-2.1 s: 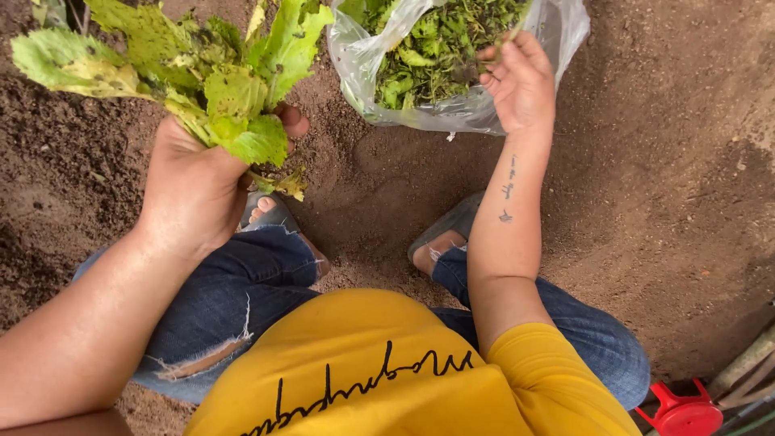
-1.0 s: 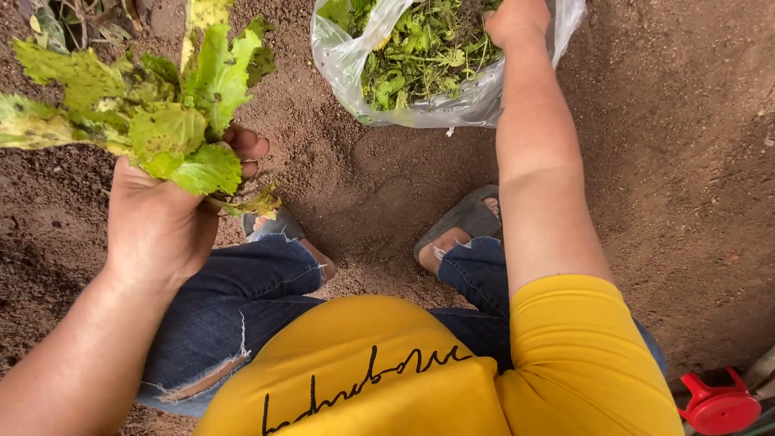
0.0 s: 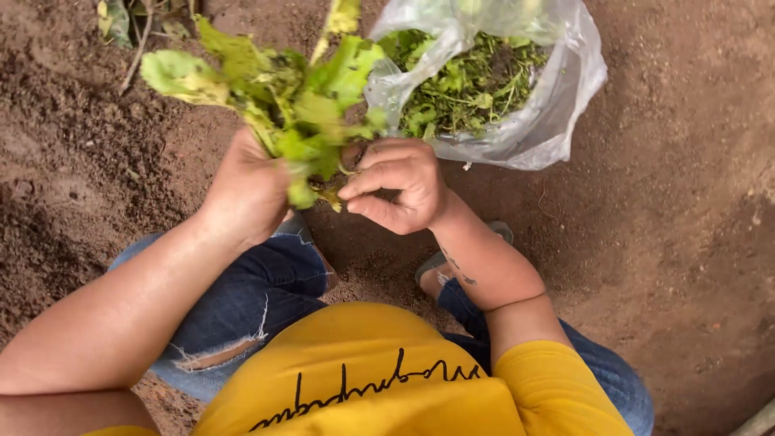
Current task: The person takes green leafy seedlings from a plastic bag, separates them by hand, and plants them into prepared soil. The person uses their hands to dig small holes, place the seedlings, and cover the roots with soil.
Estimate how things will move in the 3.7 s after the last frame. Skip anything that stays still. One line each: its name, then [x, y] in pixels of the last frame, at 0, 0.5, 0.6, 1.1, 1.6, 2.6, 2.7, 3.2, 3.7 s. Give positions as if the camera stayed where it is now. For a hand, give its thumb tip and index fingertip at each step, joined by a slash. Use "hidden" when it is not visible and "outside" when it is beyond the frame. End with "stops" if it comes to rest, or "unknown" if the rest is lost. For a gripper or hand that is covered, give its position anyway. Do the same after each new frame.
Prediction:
bunch of green leafy seedlings: [285, 107] [263, 77] [240, 62] [277, 142] outside outside outside outside outside
left hand: [333, 144]/[333, 137] [292, 143]/[294, 112] [284, 144]/[284, 109] [292, 198]/[291, 178] outside outside outside outside outside
right hand: [348, 205]/[344, 199] [450, 128]/[437, 91] [500, 68]/[493, 41] [414, 89]/[442, 37] outside/[682, 407] outside outside outside outside

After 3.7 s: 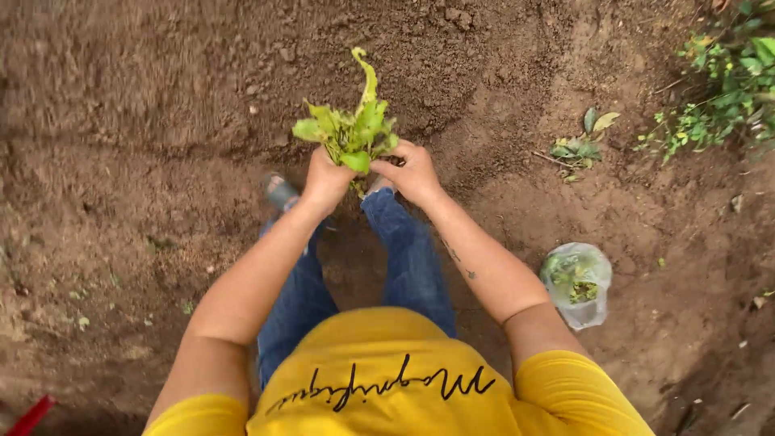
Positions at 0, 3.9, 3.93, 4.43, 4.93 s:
bunch of green leafy seedlings: [349, 136] [213, 93] [223, 78] [357, 59] [349, 63]
left hand: [370, 158]/[359, 141] [209, 97]/[219, 99] [230, 89]/[235, 88] [368, 76]/[366, 64] [367, 83]/[365, 70]
right hand: [367, 158]/[373, 154] [418, 52]/[427, 32] [411, 56]/[418, 39] [376, 83]/[377, 73] [365, 76]/[366, 71]

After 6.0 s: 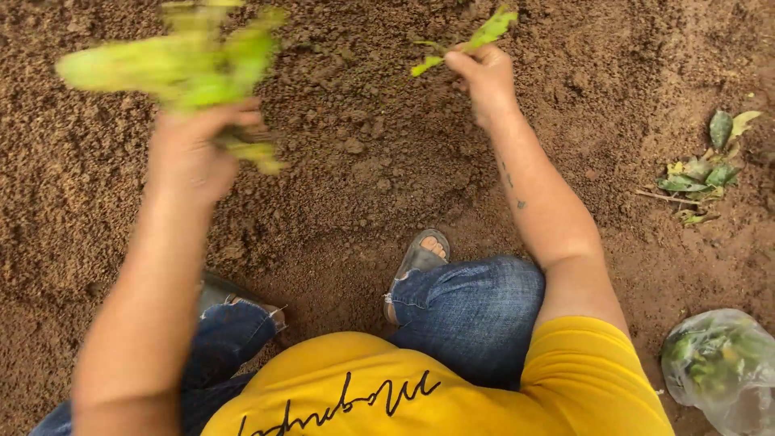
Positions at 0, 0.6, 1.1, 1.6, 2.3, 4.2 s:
bunch of green leafy seedlings: [194, 73] hidden hidden hidden hidden [62, 126]
seedling with one long serrated leaf: [460, 47] [463, 67] [466, 64] [468, 62] [468, 64] [477, 58]
right hand: [447, 57]/[451, 53] [460, 70]/[467, 70] [456, 72]/[484, 64] [462, 67]/[476, 70] [460, 73]/[474, 70] [478, 82]/[478, 74]

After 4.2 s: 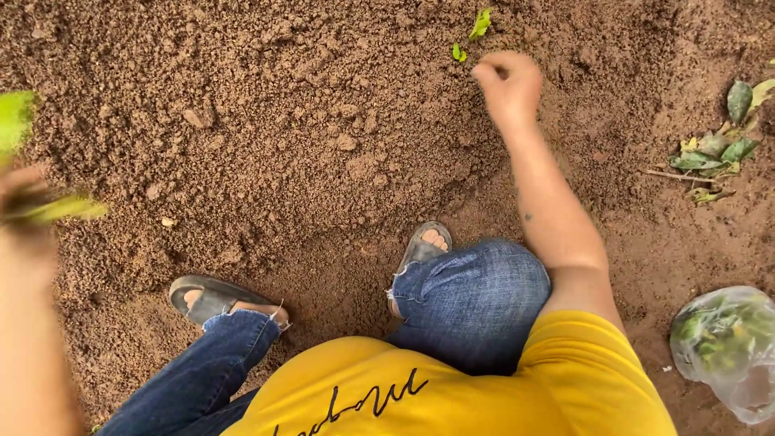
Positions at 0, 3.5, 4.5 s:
bunch of green leafy seedlings: [18, 157] hidden [57, 279]
right hand: [472, 71]/[472, 62] [464, 140]/[483, 125] [146, 262]/[132, 253]

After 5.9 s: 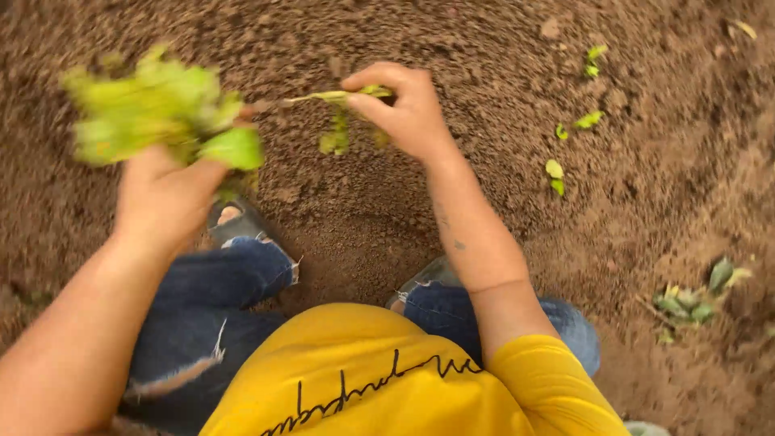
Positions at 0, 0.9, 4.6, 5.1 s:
bunch of green leafy seedlings: [163, 115] [214, 93] hidden [199, 85]
large yellow-green seedling: [351, 103] [347, 98] hidden [545, 43]
left hand: [243, 138]/[240, 113] [284, 112]/[284, 100] unknown
right hand: [347, 97]/[343, 87] [315, 140]/[308, 95] [441, 49]/[491, 33] [359, 97]/[354, 67]

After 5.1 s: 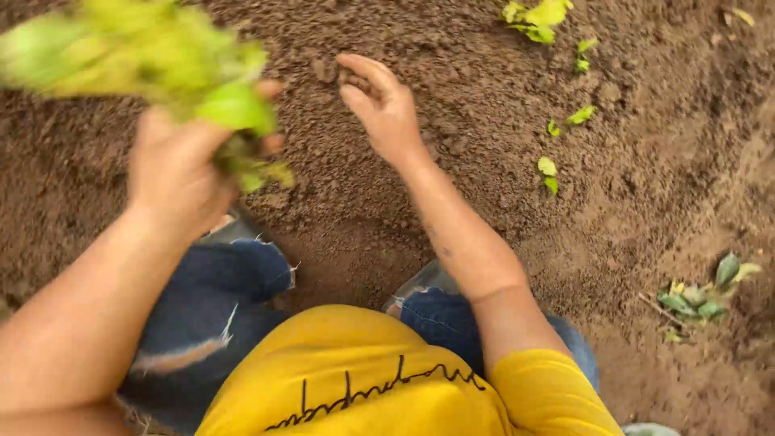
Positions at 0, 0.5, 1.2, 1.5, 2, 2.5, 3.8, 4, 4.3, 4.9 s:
bunch of green leafy seedlings: [170, 73] [260, 101] [121, 113] [108, 128] [127, 165] [113, 166] [120, 178] [118, 176] [123, 174] [118, 161]
tiny thin-stemmed seedling: hidden [333, 126] [515, 108] [490, 90] [481, 84] [481, 89] [480, 81] stops
left hand: [251, 106]/[254, 83] [325, 146]/[326, 128] [109, 94]/[146, 106] [92, 94]/[121, 109] [85, 113]/[106, 120] [69, 128]/[87, 119] [68, 135]/[94, 131] [66, 127]/[94, 129] [70, 140]/[91, 127] [91, 107]/[110, 116]
right hand: [345, 87]/[340, 58] [321, 154]/[309, 121] [497, 108]/[502, 105] [478, 93]/[482, 89] [479, 88]/[481, 86] [478, 88]/[494, 97] [453, 97]/[483, 88] [473, 95]/[489, 91] [431, 106]/[480, 93] [434, 104]/[480, 90]

